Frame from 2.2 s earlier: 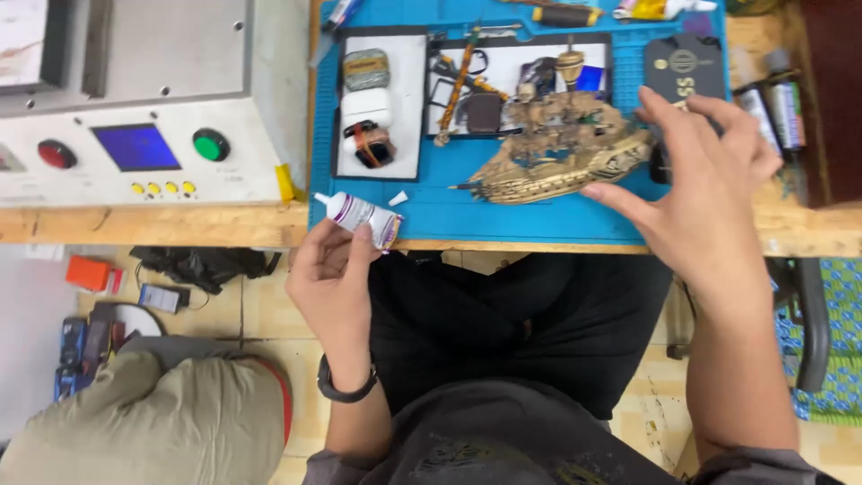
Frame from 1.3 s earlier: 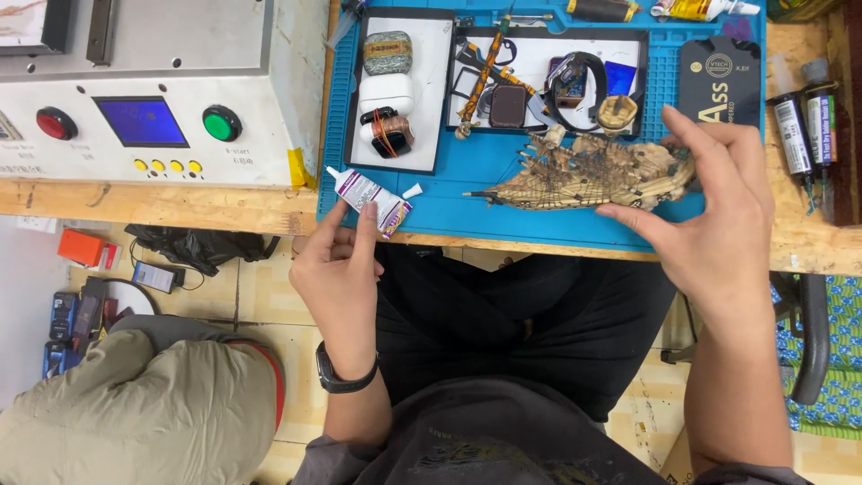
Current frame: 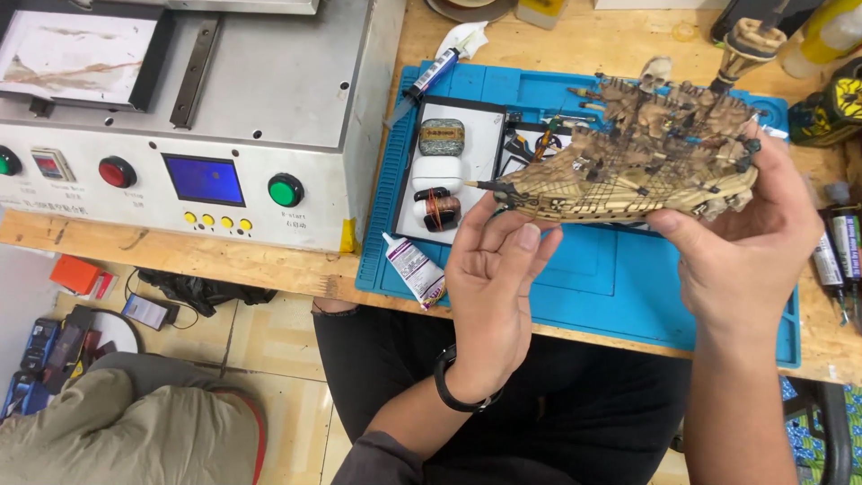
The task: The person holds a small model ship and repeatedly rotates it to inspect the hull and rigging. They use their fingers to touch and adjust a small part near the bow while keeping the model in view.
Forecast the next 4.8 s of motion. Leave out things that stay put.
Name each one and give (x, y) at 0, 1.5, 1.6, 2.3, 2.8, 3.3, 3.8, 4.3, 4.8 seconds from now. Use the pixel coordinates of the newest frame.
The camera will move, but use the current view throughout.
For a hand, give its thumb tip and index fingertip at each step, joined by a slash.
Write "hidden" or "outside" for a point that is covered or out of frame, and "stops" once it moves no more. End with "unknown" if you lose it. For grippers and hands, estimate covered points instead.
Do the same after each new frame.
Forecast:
wooden model pirate ship: (644, 162) (655, 181) stops
left hand: (525, 236)/(497, 194) (504, 247)/(501, 227) (504, 247)/(501, 227) (507, 249)/(501, 232) (508, 251)/(504, 234) (509, 253)/(502, 236) (508, 251)/(503, 239) (508, 253)/(499, 238) (495, 255)/(502, 240)
right hand: (652, 211)/(748, 129) (665, 229)/(756, 174) (666, 228)/(760, 175) (664, 230)/(757, 173) (667, 228)/(757, 176) (661, 234)/(748, 169) (659, 237)/(745, 168) (667, 230)/(752, 180) (666, 237)/(743, 166)

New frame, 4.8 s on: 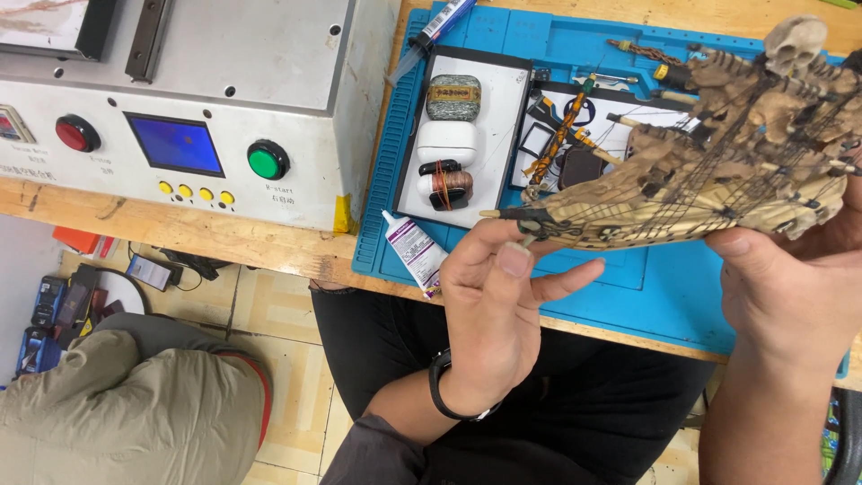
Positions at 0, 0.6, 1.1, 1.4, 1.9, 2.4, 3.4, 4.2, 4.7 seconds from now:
left hand: (514, 255)/(522, 236) (517, 256)/(520, 232) (522, 254)/(521, 232) (525, 255)/(521, 233) (529, 254)/(524, 236) (531, 256)/(521, 233) (530, 264)/(517, 234) (532, 258)/(515, 240) (524, 258)/(520, 239)
right hand: (719, 232)/(838, 148) (711, 227)/(842, 146) (715, 226)/(850, 159) (717, 223)/(847, 160) (718, 227)/(844, 161) (716, 227)/(844, 170) (715, 225)/(845, 169) (710, 227)/(840, 160) (714, 223)/(848, 166)

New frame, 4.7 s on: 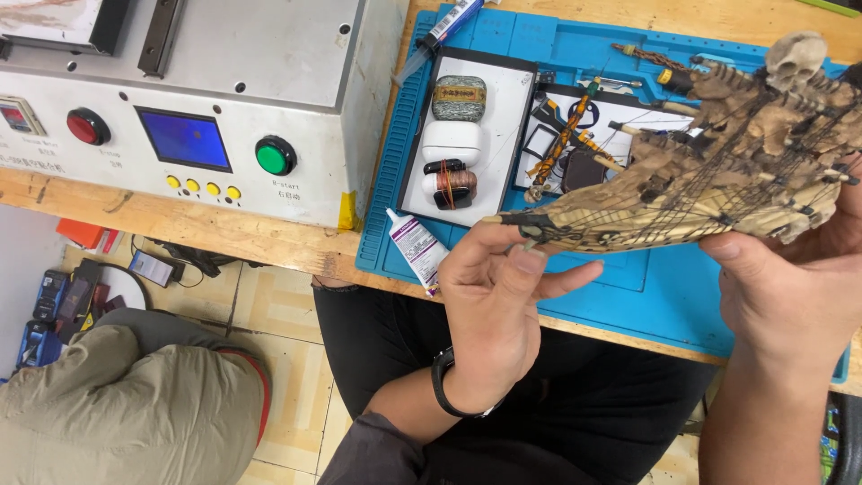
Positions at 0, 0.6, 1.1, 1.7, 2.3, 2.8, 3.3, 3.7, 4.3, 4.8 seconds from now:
left hand: (530, 256)/(526, 237) (534, 252)/(528, 245) (534, 258)/(524, 238) (532, 255)/(522, 245) (541, 260)/(523, 236) (546, 260)/(525, 231) (548, 258)/(527, 225) (545, 259)/(527, 229) (531, 260)/(520, 236) (530, 263)/(520, 242)
right hand: (718, 226)/(852, 171) (716, 232)/(842, 168) (716, 228)/(844, 174) (712, 230)/(840, 169) (716, 232)/(838, 183) (713, 231)/(837, 167) (714, 225)/(845, 163) (717, 226)/(847, 175) (715, 236)/outside (714, 237)/(854, 174)

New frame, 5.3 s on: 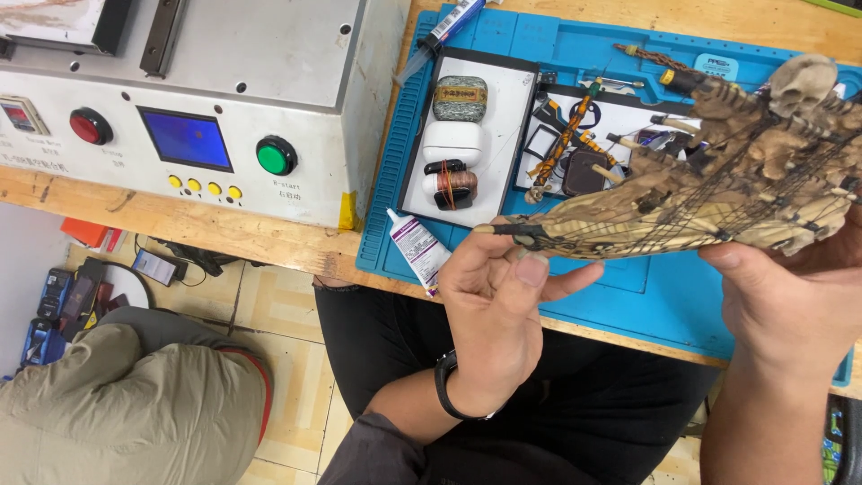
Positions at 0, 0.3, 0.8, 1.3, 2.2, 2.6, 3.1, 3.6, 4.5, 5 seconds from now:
wooden model pirate ship: (726, 189) (725, 189) (728, 183) (706, 148) outside outside outside (711, 232) (690, 257) (690, 267)
left hand: (531, 262)/(520, 247) (529, 261)/(521, 247) (535, 266)/(524, 235) (560, 251)/(554, 215) outside (694, 481)/(701, 473) (755, 287)/(752, 270) (563, 300)/(544, 254) (522, 296)/(518, 270) (509, 290)/(511, 269)
right hand: (717, 241)/outside (716, 236)/(859, 177) (718, 233)/(849, 180) (708, 209)/(797, 118) outside outside outside (713, 289)/(839, 238) (704, 310)/(840, 281) (699, 321)/(843, 300)

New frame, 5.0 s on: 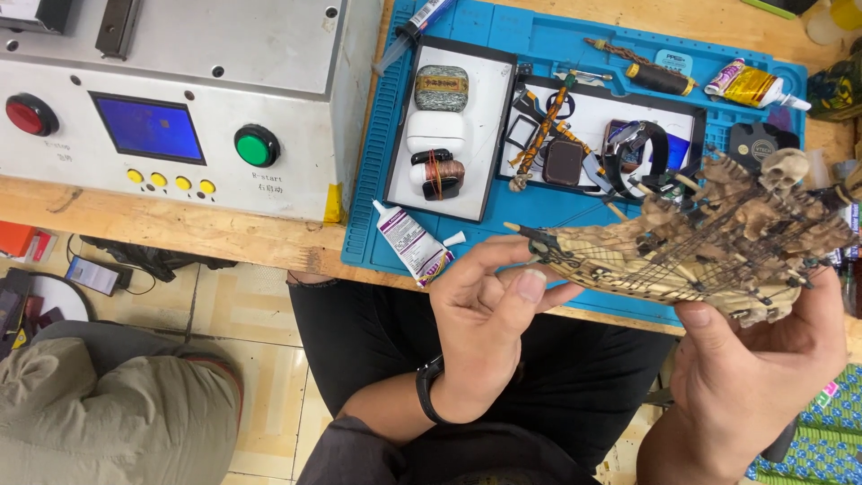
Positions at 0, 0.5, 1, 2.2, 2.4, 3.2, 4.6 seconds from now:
right hand: (688, 297)/(815, 270) (683, 292)/(797, 258) (685, 301)/(821, 279) (681, 308)/(823, 287) (682, 306)/(816, 282) (683, 307)/(821, 289) (688, 285)/(787, 256)

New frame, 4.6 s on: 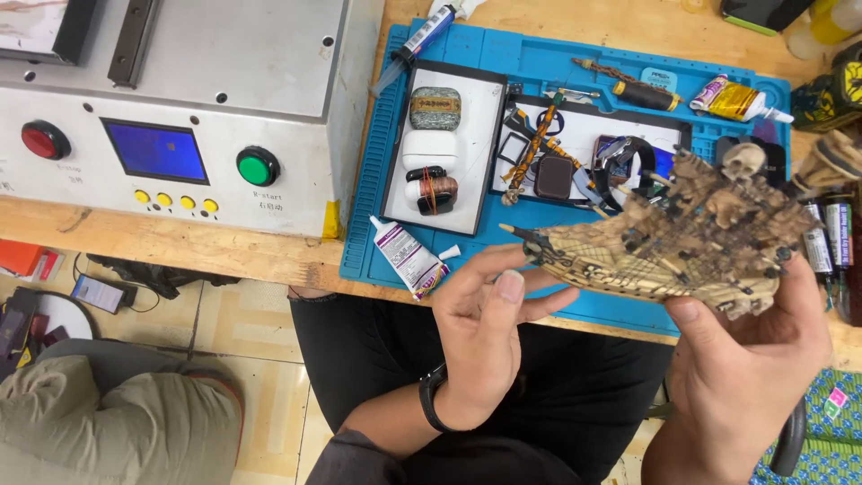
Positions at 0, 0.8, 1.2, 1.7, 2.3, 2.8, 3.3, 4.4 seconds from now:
wooden model pirate ship: (676, 242) (679, 257) (668, 264) (670, 272) (672, 273) (668, 274) stops
left hand: (513, 279)/(530, 260) (538, 287)/(531, 269) (530, 292)/(519, 273) (524, 292)/(514, 280) (525, 293)/(517, 280) (523, 292)/(517, 280) (517, 296)/(521, 280) (517, 291)/(513, 283)
right hand: (675, 293)/(767, 263) (674, 312)/(782, 280) (673, 318)/(783, 289) (677, 324)/(789, 301) (678, 327)/(791, 300) (664, 312)/(762, 264) (666, 308)/(755, 266) (669, 318)/(777, 286)

